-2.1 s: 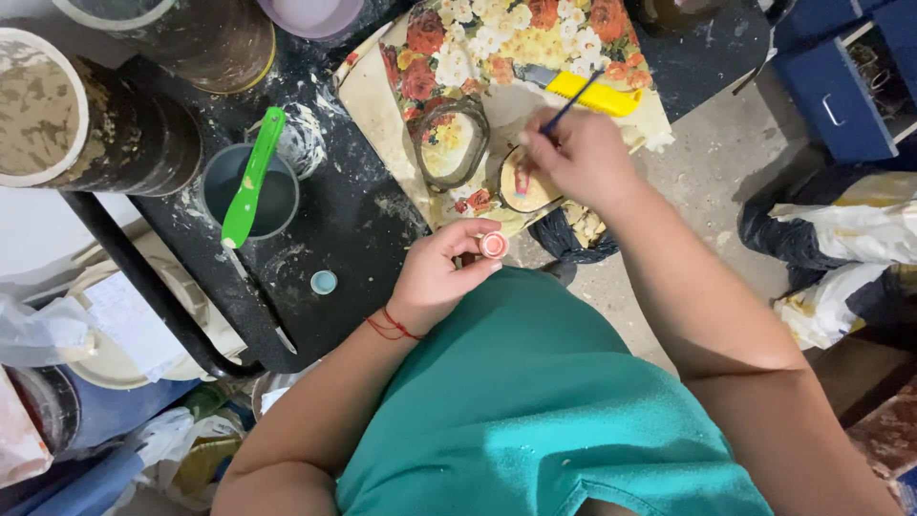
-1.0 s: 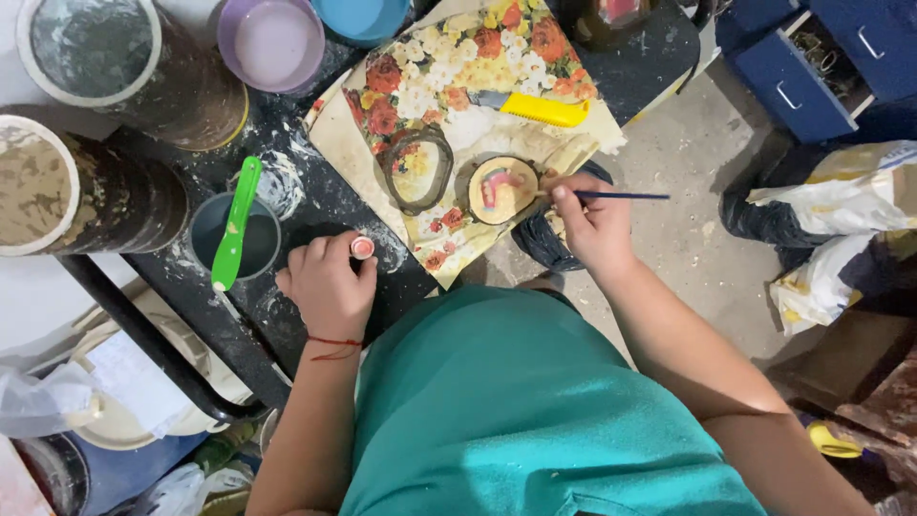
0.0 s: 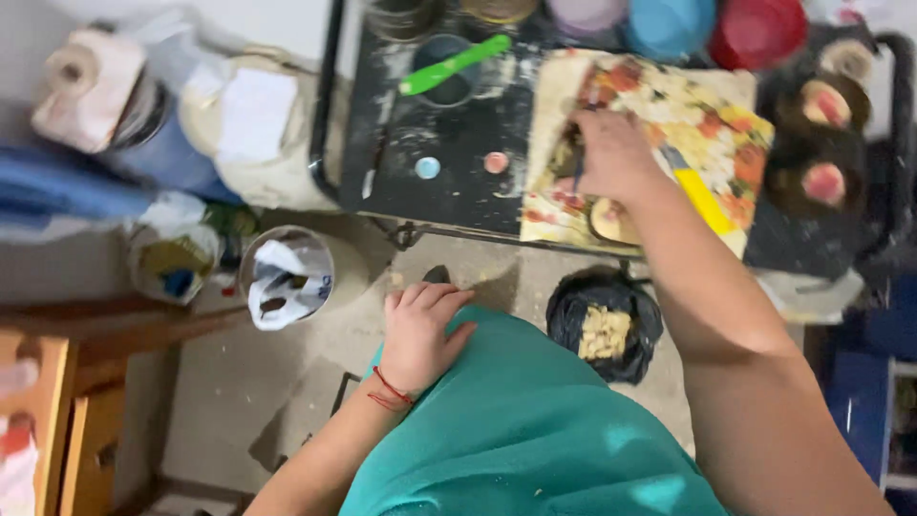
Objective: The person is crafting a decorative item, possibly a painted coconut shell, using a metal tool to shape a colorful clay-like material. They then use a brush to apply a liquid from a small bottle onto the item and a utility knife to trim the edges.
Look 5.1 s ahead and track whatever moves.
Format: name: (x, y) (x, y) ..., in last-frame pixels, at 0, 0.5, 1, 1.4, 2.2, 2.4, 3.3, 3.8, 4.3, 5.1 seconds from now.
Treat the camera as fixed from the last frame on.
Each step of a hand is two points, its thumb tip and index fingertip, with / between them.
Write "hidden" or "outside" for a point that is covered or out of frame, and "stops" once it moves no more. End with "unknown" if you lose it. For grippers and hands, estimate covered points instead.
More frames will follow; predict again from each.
blue-handled paintbrush: (579, 165) (384, 196) (256, 232) (152, 261) (462, 188) (460, 188) (357, 246) (345, 261) (347, 271) (369, 252)
brass dental flask ring: (570, 152) (402, 235) (211, 242) (127, 265) (295, 209) (306, 208) (313, 203) (298, 201) (290, 207) (333, 247)
left hand: (470, 328)/(470, 296) (359, 254)/(358, 218) (235, 300)/(192, 255) (123, 296)/(111, 222) (251, 197)/(287, 169) (289, 234)/(298, 165) (304, 263)/(313, 156) (294, 263)/(295, 147) (295, 266)/(283, 153) (329, 238)/(306, 211)
right hand: (549, 192)/(571, 117) (411, 246)/(375, 198) (187, 195)/(193, 225) (97, 261)/(120, 214) (441, 173)/(437, 172) (436, 171)/(434, 172) (322, 222)/(316, 217) (294, 232)/(302, 236) (293, 240)/(303, 243) (327, 267)/(355, 211)

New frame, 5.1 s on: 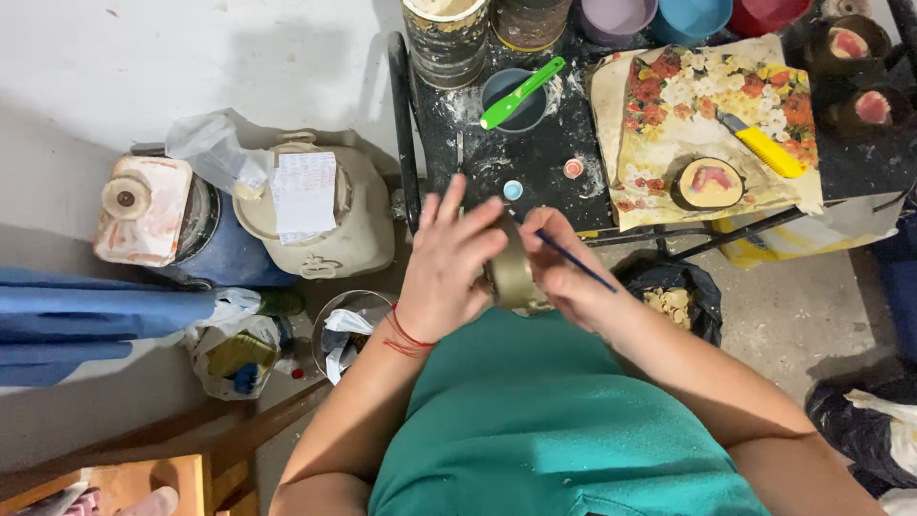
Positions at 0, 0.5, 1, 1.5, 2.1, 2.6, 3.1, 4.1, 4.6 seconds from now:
blue-handled paintbrush: (566, 255) (564, 203) (558, 192) (575, 186) (581, 248) (580, 260) (589, 277) (569, 313) (576, 313)
brass dental flask ring: (514, 265) (475, 246) (469, 244) (463, 240) (483, 249) (483, 256) (484, 253) (477, 254) (479, 260)
left hand: (498, 261)/(510, 232) (482, 292)/(463, 217) (476, 280)/(457, 211) (462, 266)/(454, 212) (475, 263)/(481, 225) (474, 273)/(479, 231) (485, 282)/(478, 217) (490, 313)/(465, 204) (491, 316)/(460, 213)
right hand: (544, 275)/(527, 227) (539, 212)/(525, 176) (528, 190)/(525, 186) (551, 183)/(542, 180) (533, 237)/(521, 239) (522, 246)/(509, 252) (537, 263)/(526, 264) (523, 290)/(514, 291) (530, 286)/(519, 285)

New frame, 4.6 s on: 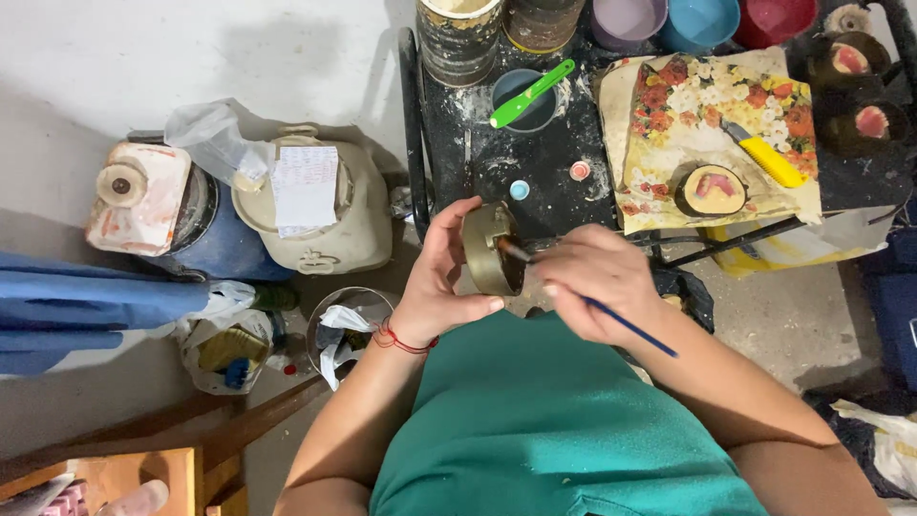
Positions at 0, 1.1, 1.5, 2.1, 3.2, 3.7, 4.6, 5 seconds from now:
blue-handled paintbrush: (592, 302) (577, 249) (589, 189) (563, 187) (599, 253) (607, 254) (618, 295) (627, 284)
brass dental flask ring: (491, 249) (526, 242) (479, 229) (475, 233) (495, 242) (498, 247) (504, 250) (497, 247)
left hand: (503, 306)/(474, 201) (507, 275)/(513, 220) (479, 265)/(463, 196) (449, 243)/(464, 202) (465, 234)/(496, 213) (475, 251)/(493, 221) (502, 295)/(489, 194) (504, 298)/(484, 200)
right hand: (546, 275)/(534, 274) (536, 287)/(544, 212) (561, 181)/(551, 160) (539, 183)/(536, 182) (547, 233)/(531, 234) (552, 239)/(537, 239) (560, 275)/(543, 282) (584, 276)/(564, 274)

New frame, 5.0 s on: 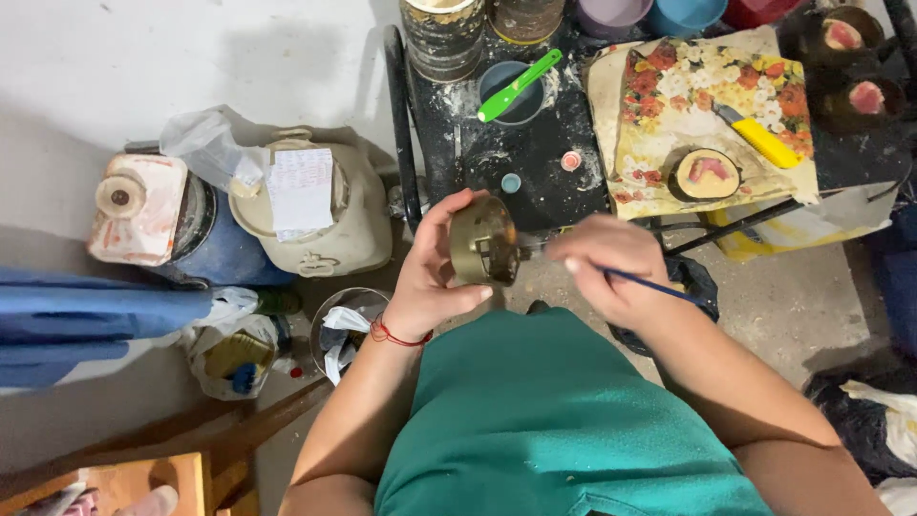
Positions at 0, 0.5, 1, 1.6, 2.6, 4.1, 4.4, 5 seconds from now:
blue-handled paintbrush: (613, 272) (710, 309) (850, 370) (882, 388) outside outside outside outside
brass dental flask ring: (483, 241) (573, 212) (752, 175) (728, 177) (902, 170) (880, 145) stops
flask base with U-shaped wax denture: (706, 175) (706, 175) (706, 175) (700, 180) (881, 171) (884, 144) stops
left hand: (492, 291)/(468, 194) (570, 250)/(571, 168) (731, 202)/(763, 150) (718, 203)/(730, 153) (868, 199)/(913, 152) outside outside outside
right hand: (569, 267)/(551, 265) (693, 285)/(682, 269) (838, 345)/(824, 335) (876, 362)/(853, 354) outside outside outside outside

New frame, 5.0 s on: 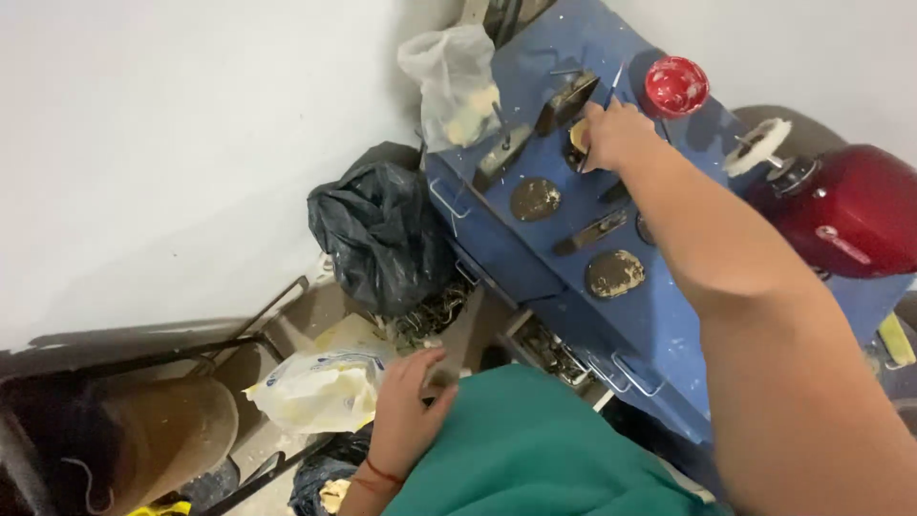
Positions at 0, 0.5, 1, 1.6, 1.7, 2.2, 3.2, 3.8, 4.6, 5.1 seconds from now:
blue-handled paintbrush: (613, 89) (610, 77) (613, 106) (615, 134) (615, 129) (626, 131) (511, 480) outside outside outside
flask base with pink and blue denture: (583, 139) (577, 124) (433, 237) (374, 233) (370, 228) (367, 257) outside outside outside outside
brass dental flask ring: hidden hidden (579, 111) (591, 142) (588, 138) (598, 140) (463, 435) outside outside outside
left hand: (454, 384)/(444, 350) (490, 304)/(489, 272) (393, 234)/(450, 240) (348, 244)/(414, 245) (345, 244)/(412, 245) (343, 265)/(410, 263) outside outside outside outside
right hand: (579, 173)/(594, 115) (576, 186)/(584, 134) (574, 146)/(568, 144) (598, 131)/(600, 143) (601, 126)/(602, 135) (582, 174)/(591, 163) (465, 482)/(467, 451) outside outside outside

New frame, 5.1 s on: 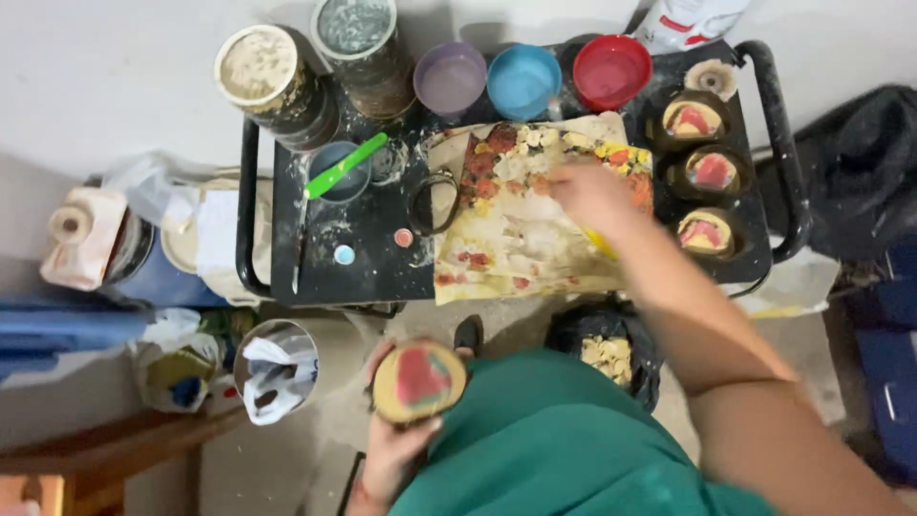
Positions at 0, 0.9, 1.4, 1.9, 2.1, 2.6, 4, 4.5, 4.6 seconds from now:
blue-handled paintbrush: (559, 126) (619, 180) stops
flask base with pink and blue denture: (418, 381) (550, 272) (790, 491) outside outside outside outside (912, 461) (911, 463)
yellow utility knife: (599, 242) (659, 230) outside outside outside outside outside outside outside
left hand: (441, 419)/(392, 346) (531, 326)/(562, 209) outside/(811, 432) outside outside outside outside outside outside
right hand: (552, 192)/(549, 195) (641, 254)/(655, 238) (828, 511)/(878, 479) outside outside outside outside outside outside

